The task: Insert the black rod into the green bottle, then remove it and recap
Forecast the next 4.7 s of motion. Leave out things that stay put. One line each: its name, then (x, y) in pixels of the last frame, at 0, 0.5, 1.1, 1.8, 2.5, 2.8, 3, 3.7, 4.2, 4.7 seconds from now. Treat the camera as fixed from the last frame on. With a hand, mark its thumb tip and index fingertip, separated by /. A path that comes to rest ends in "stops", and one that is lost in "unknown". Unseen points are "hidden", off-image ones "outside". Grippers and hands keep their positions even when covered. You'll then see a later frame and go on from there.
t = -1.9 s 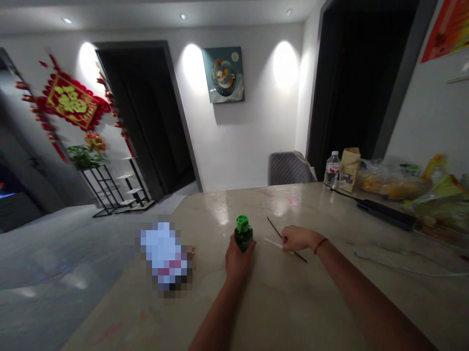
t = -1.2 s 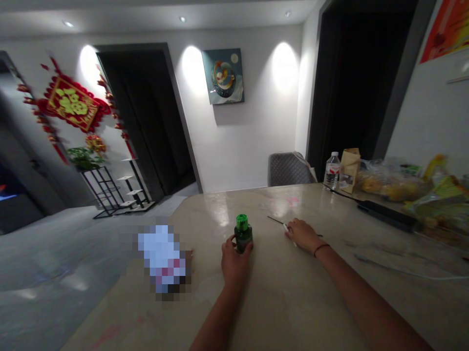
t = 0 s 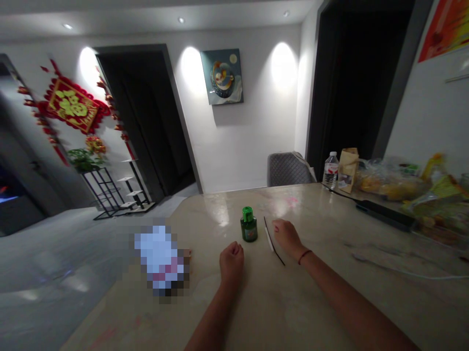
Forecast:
green glass bottle: (249, 230) (249, 230) (249, 230) (249, 230) (249, 230) (249, 230) (249, 230) (251, 236) (251, 245) (251, 244)
green bottle cap: (248, 213) (248, 213) (248, 213) (248, 213) (248, 213) (248, 213) (248, 213) (249, 217) (250, 228) (250, 224)
left hand: (239, 246)/(234, 257) (249, 250)/(240, 262) (247, 254)/(239, 262) (242, 238)/(236, 258) (230, 236)/(234, 258) (237, 248)/(241, 245) (239, 249)/(240, 240) (250, 248)/(241, 236) (259, 253)/(246, 238) (258, 252)/(248, 240)
right hand: (279, 230)/(276, 236) (272, 229)/(283, 238) (274, 236)/(287, 244) (277, 230)/(287, 246) (285, 224)/(294, 243) (268, 217)/(270, 224) (249, 212)/(251, 206) (242, 224)/(251, 219) (240, 218)/(250, 215) (241, 225)/(250, 219)

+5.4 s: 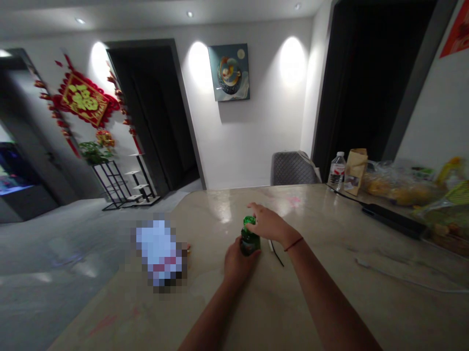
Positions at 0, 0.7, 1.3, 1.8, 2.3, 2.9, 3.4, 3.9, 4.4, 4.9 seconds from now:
right hand: (247, 226)/(247, 207) (245, 232)/(245, 207) (246, 232)/(244, 209) (248, 235)/(246, 208) (242, 229)/(247, 212) (244, 227)/(245, 211) (244, 227)/(245, 211) (245, 237)/(245, 210) (253, 234)/(246, 211) (256, 235)/(247, 220)

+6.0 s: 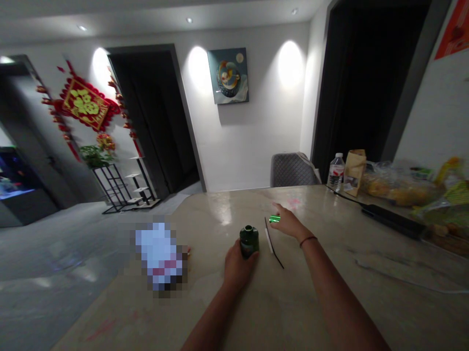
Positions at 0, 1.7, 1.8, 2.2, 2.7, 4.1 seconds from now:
green bottle cap: (275, 219) hidden hidden (297, 227) stops
thin black rod: (272, 246) (272, 246) (272, 246) (272, 246) (267, 236) hidden
short white stick: (269, 243) (269, 243) (269, 243) (269, 243) (265, 242) (248, 225)

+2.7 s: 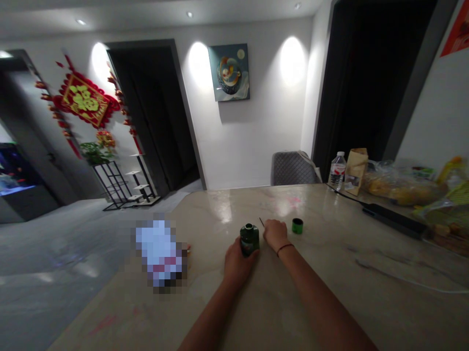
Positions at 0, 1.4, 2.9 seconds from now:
thin black rod: (267, 234) hidden (276, 243)
short white stick: (265, 240) (249, 222) (251, 226)
right hand: (269, 228)/(266, 229) (249, 215)/(247, 213) (260, 216)/(256, 216)

